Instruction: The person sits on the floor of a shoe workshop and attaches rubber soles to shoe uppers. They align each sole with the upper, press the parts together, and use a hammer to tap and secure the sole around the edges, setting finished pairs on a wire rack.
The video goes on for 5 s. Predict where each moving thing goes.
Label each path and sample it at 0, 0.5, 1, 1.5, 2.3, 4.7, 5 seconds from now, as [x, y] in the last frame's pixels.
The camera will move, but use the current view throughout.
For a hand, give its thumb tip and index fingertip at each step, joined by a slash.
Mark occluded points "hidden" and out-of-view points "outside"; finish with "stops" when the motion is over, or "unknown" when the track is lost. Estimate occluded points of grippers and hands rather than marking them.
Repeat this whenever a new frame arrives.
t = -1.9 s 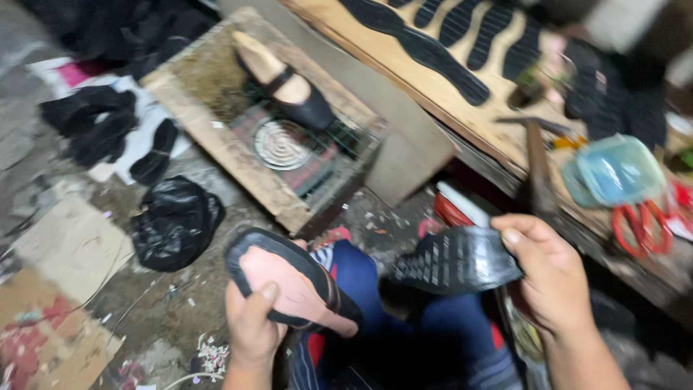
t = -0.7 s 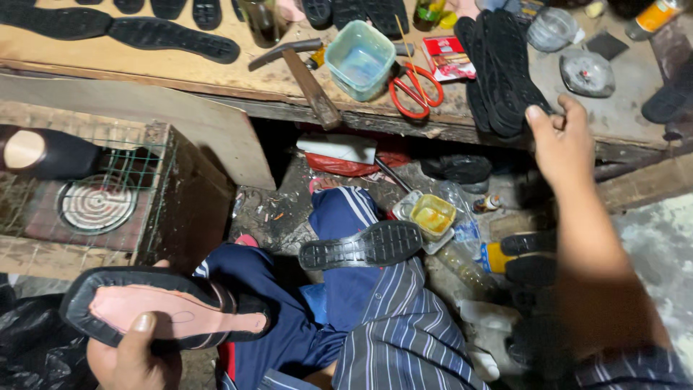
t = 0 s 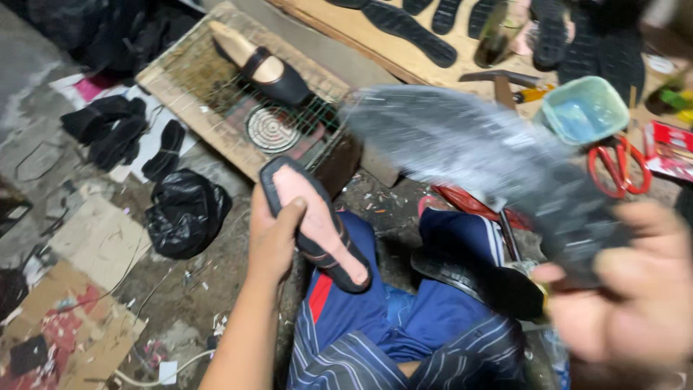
black strapped shoe upper with pink underside: [316, 224] [323, 221] [325, 218] [312, 222] [306, 222] [304, 227] [299, 234]
black rubber sole: [493, 173] [355, 223] [359, 220] [409, 231] outside [598, 150] [598, 150]
black rubber sole: hidden hidden hidden hidden outside hidden [410, 141]
left hand: [299, 202]/[283, 170] [299, 190]/[290, 161] [303, 188]/[292, 159] [302, 198]/[291, 167] [297, 200]/[292, 171] [284, 202]/[275, 171] [266, 212]/[260, 180]
right hand: [582, 260]/[589, 216] [458, 252]/[454, 226] [458, 251]/[453, 224] [513, 271]/[514, 240] [644, 185]/[676, 184] [669, 186]/[675, 159] [458, 113]/[461, 77]

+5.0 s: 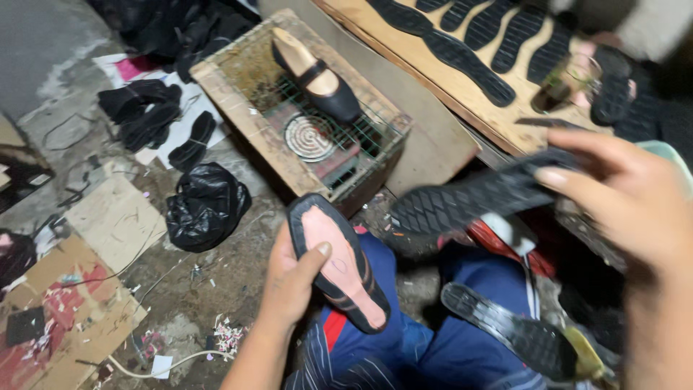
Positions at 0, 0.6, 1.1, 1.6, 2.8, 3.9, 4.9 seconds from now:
black strapped shoe upper with pink underside: [338, 263] [338, 264] [342, 265] [331, 246] [391, 323] stops
black rubber sole: [509, 330] hidden hidden [478, 313] [391, 261] hidden [287, 141]
black rubber sole: [482, 195] [277, 94] [286, 102] [291, 108] stops
left hand: [325, 246]/[319, 209] [312, 235]/[308, 204] [313, 237]/[314, 207] [327, 236]/[316, 201] [310, 244]/[333, 247] [294, 180]/[288, 165] [283, 147]/[290, 130]
right hand: [544, 180]/[549, 142] [309, 117]/[295, 104] [325, 154]/[313, 135] [486, 340]/[487, 283] [438, 258]/[422, 244] [453, 229]/[454, 209] [451, 230]/[452, 208]

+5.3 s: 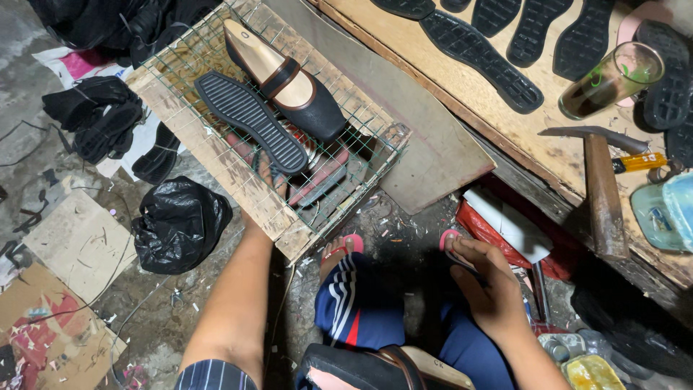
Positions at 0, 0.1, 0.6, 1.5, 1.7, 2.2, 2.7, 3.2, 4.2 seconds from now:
black strapped shoe upper with pink underside: [384, 370] [384, 370] [384, 370] [384, 370] [384, 370] [384, 370] [384, 370] [370, 342] [340, 280]
black rubber sole: [256, 157] [258, 159] [259, 160] [260, 162] [260, 162] [260, 162] [216, 235] [394, 370] [512, 357]
left hand: [263, 164]/[258, 144] [249, 161]/[244, 145] [219, 180]/[236, 164] [234, 169]/[244, 155] [233, 167]/[247, 153] [234, 164]/[253, 155] [173, 237]/[194, 230] outside/[351, 378] [305, 388]/[290, 324]
right hand: [456, 272]/[460, 244] [456, 272]/[458, 245] [452, 273]/[457, 245] [450, 275]/[457, 246] [450, 275]/[456, 246] [451, 275]/[455, 247] [451, 276]/[452, 249] outside/[409, 389] outside/[357, 337]

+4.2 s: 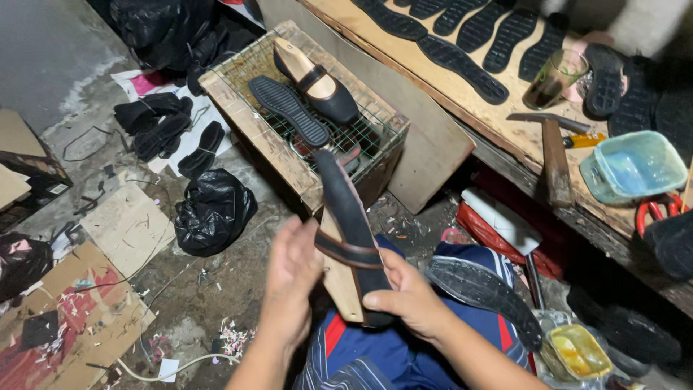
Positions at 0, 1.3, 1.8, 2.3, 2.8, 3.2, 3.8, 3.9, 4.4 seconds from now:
black strapped shoe upper with pink underside: [349, 238] [267, 182] [270, 182] [272, 181] [268, 196] [265, 287] [271, 281] [265, 276] [264, 199]
left hand: [322, 257]/[312, 228] [274, 180]/[267, 159] [278, 178]/[270, 158] [282, 175]/[270, 156] [269, 194]/[261, 183] [220, 293]/[251, 291] [286, 328]/[301, 284] [281, 313]/[301, 280] [279, 225]/[251, 209]
right hand: [365, 304]/[360, 250] [322, 303]/[323, 270] [322, 300]/[323, 269] [323, 299]/[323, 269] [326, 300]/[325, 270] [310, 302]/[289, 259] [295, 296]/[281, 261] [298, 294]/[291, 255] [322, 280]/[328, 255]

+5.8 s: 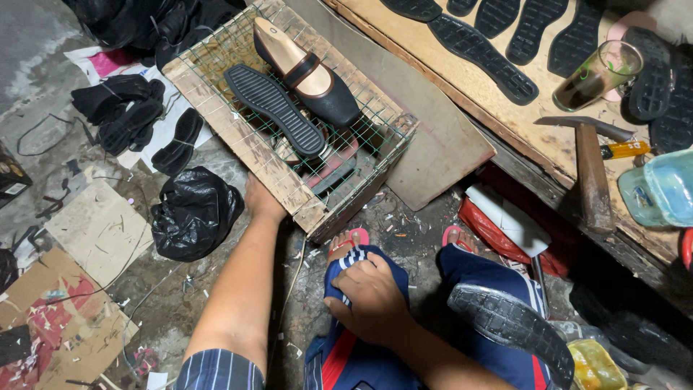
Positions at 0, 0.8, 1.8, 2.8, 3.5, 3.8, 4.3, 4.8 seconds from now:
black strapped shoe upper with pink underside: hidden hidden outside [346, 331] [361, 352] [360, 350] [360, 353] [357, 360]
black rubber sole: [512, 325] [512, 325] [502, 324] [414, 360] [372, 339] [370, 338] [368, 342] [363, 346]
left hand: [294, 170]/[265, 157] [292, 167]/[261, 152] outside/[296, 382] [339, 319]/[326, 249] [366, 343]/[356, 257] [365, 343]/[355, 259] [362, 338]/[355, 262] [350, 334]/[349, 269]
right hand: [329, 305]/[337, 288] [328, 305]/[336, 289] [504, 355]/[514, 310] [432, 356]/[419, 330] [400, 338]/[387, 313] [397, 337]/[387, 311] [396, 340]/[384, 313] [393, 345]/[380, 321]

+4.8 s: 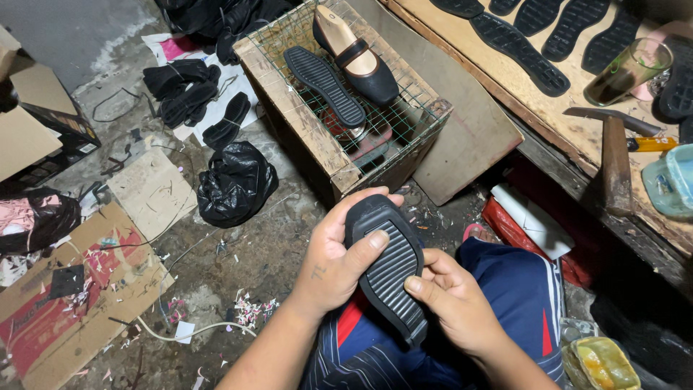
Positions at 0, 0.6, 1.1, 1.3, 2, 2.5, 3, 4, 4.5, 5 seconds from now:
black strapped shoe upper with pink underside: [384, 263] [357, 260] [361, 255] [363, 246] [489, 305] [492, 311] [474, 320] [462, 327] [472, 324] [473, 328]
black rubber sole: [388, 269] [355, 263] [362, 257] [366, 250] [495, 323] [505, 332] [492, 341] [475, 351] [482, 348] [481, 355]
left hand: [382, 237]/[385, 194] [332, 229]/[340, 196] [337, 224]/[334, 203] [317, 221]/[314, 210] [426, 341]/[434, 304] [434, 360]/[452, 308] [491, 248]/[508, 248] [472, 262]/[490, 262] [493, 330]/[499, 265] [497, 340]/[498, 272]
right hand: [412, 281]/[401, 262] [382, 286]/[383, 272] [394, 297]/[400, 290] [446, 302]/[444, 279] [577, 309]/[579, 282] [578, 317]/[578, 293] [551, 314]/[541, 285] [505, 338]/[508, 307] [503, 342]/[508, 312] [497, 344]/[509, 308]

